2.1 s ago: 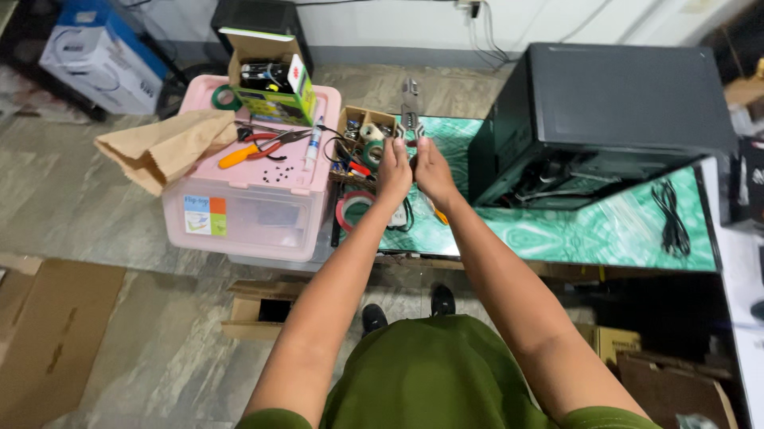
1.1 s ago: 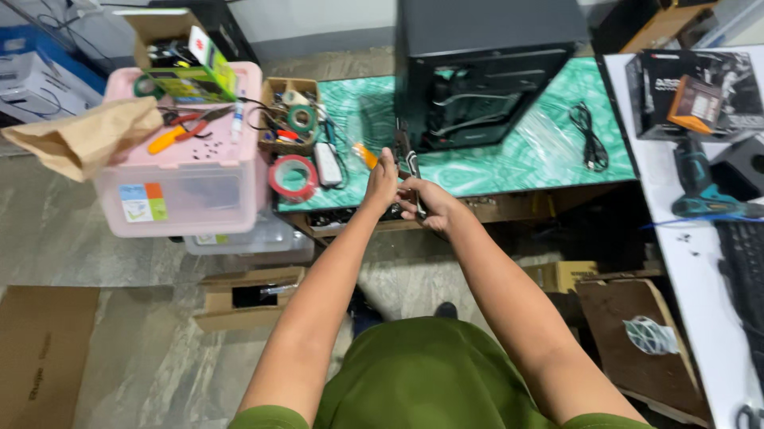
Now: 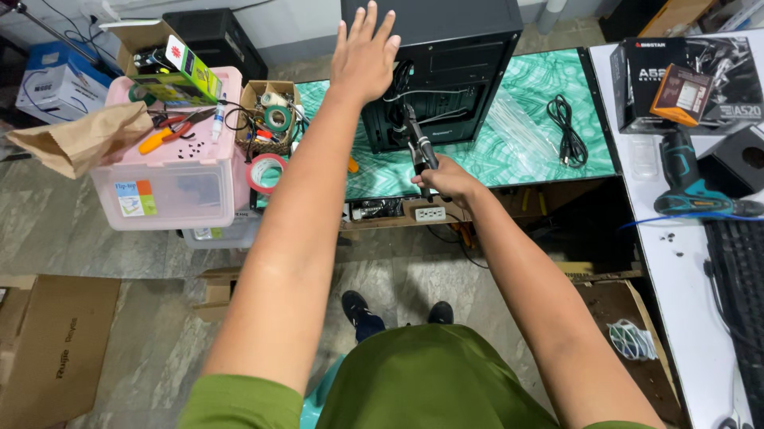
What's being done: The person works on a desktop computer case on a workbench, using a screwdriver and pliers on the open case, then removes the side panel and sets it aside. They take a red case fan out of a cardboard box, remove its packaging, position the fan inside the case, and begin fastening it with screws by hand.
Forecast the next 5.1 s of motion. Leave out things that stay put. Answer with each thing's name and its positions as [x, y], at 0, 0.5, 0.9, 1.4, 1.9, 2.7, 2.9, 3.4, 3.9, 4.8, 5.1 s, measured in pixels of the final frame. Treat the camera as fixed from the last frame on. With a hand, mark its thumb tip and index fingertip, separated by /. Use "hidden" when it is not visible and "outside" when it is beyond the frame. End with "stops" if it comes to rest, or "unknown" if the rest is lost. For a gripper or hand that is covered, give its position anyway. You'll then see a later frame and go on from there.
black wire cutter pliers: [419, 145] [417, 138] [416, 136] [417, 134] [419, 133] [412, 134] stops
right hand: [415, 179]/[419, 171] [416, 171]/[414, 155] [418, 167]/[415, 149] [415, 155]/[419, 161] [412, 145]/[418, 158] [406, 150]/[408, 162] [404, 152]/[407, 160] [410, 153]/[410, 159] [407, 153]/[404, 159] [399, 148]/[399, 162] [398, 152]/[399, 161]

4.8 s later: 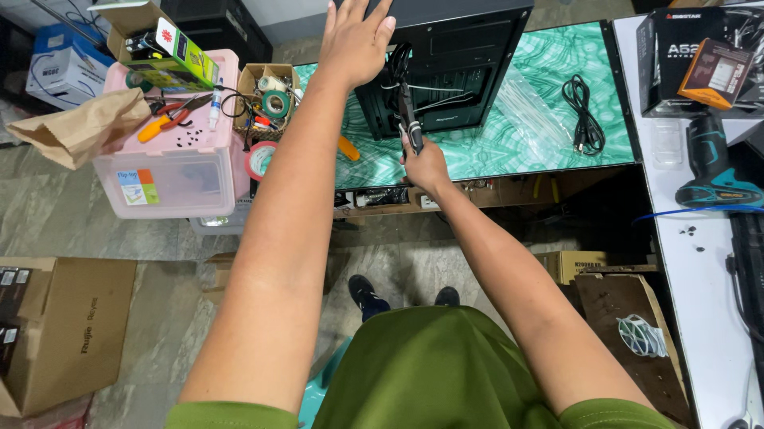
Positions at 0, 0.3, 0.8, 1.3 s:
right hand: [402, 136]/[402, 150] [401, 139]/[402, 148] [405, 139]/[405, 145] [410, 137]/[417, 144]

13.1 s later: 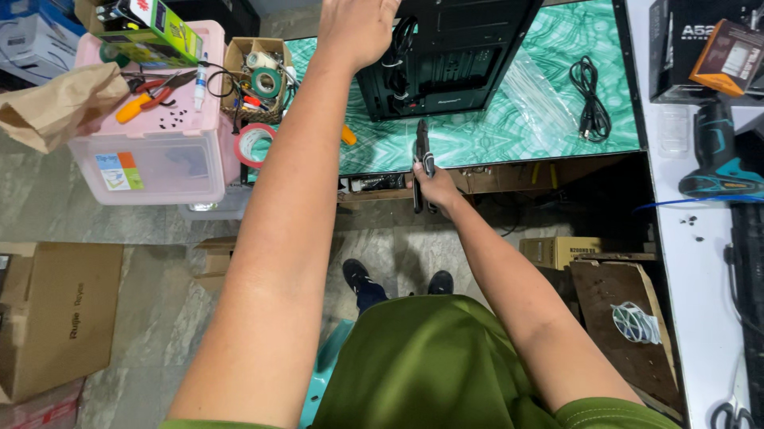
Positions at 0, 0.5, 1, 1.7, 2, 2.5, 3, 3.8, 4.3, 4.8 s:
black wire cutter pliers: [424, 158] [428, 167] [405, 166] [342, 148] [328, 128] [307, 98] [317, 92] stops
right hand: [414, 163]/[413, 173] [419, 172]/[419, 178] [402, 177]/[406, 183] [347, 155]/[357, 161] [336, 130]/[348, 136] [328, 119]/[340, 122] [413, 147]/[436, 128] [452, 143]/[459, 143] [401, 181]/[399, 183] [378, 216]/[379, 212]

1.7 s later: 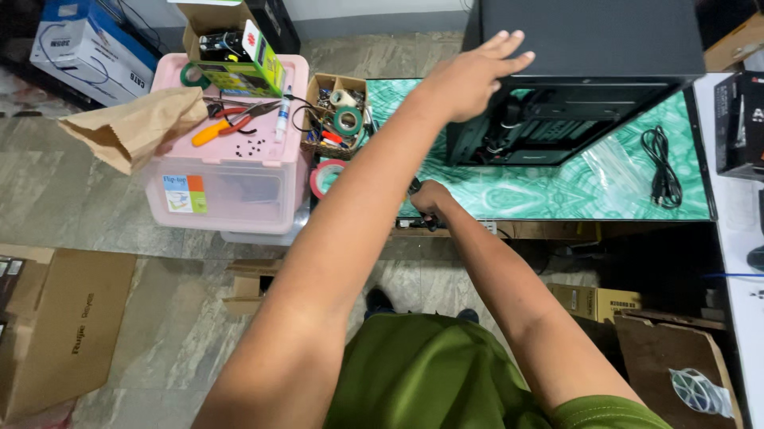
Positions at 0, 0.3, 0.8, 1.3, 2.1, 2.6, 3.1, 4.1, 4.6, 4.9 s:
black wire cutter pliers: [417, 191] [405, 170] [388, 139] [403, 138] stops
clear bag of zip ties: [615, 173] [615, 173] [615, 173] [615, 173] [615, 173] [615, 173] [615, 173] [603, 155] [584, 146] [681, 116]
left hand: [490, 82]/[531, 56] [489, 87]/[550, 59] [488, 87]/[550, 59] [498, 85]/[524, 49] [478, 85]/[503, 43] unknown
right hand: [409, 194]/[416, 200] [399, 168]/[408, 175] [395, 158]/[403, 161] [475, 192]/[500, 176] [515, 192]/[520, 192] [465, 226]/[461, 227] [431, 256]/[431, 251] [585, 173]/[603, 157] [582, 179]/[599, 168] [667, 159]/[686, 148]

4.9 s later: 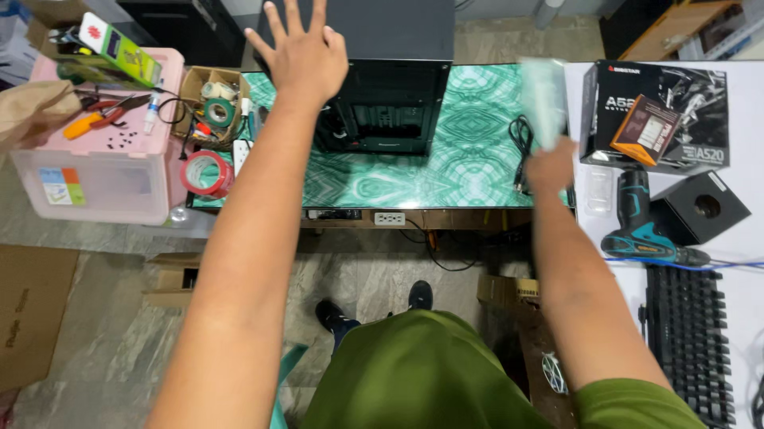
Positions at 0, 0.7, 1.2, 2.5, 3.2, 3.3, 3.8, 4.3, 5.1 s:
black computer case: [372, 69] [372, 69] [381, 54] [392, 49] [415, 54] [418, 61] [423, 105] [421, 114] [409, 117]
clear bag of zip ties: [543, 105] hidden hidden hidden hidden hidden [564, 131] stops
left hand: [329, 33]/outside [343, 34]/outside [347, 42]/[340, 9] [332, 137]/[360, 141] [316, 51]/[300, 79] [320, 46]/[295, 75] [340, 66]/[323, 88] [352, 77]/[325, 86] [403, 96]/[385, 63]
right hand: [539, 147]/[555, 136] outside outside outside outside/[495, 10] outside/[489, 32] [484, 81]/[468, 91] [484, 92]/[464, 108] [434, 63]/[474, 28]

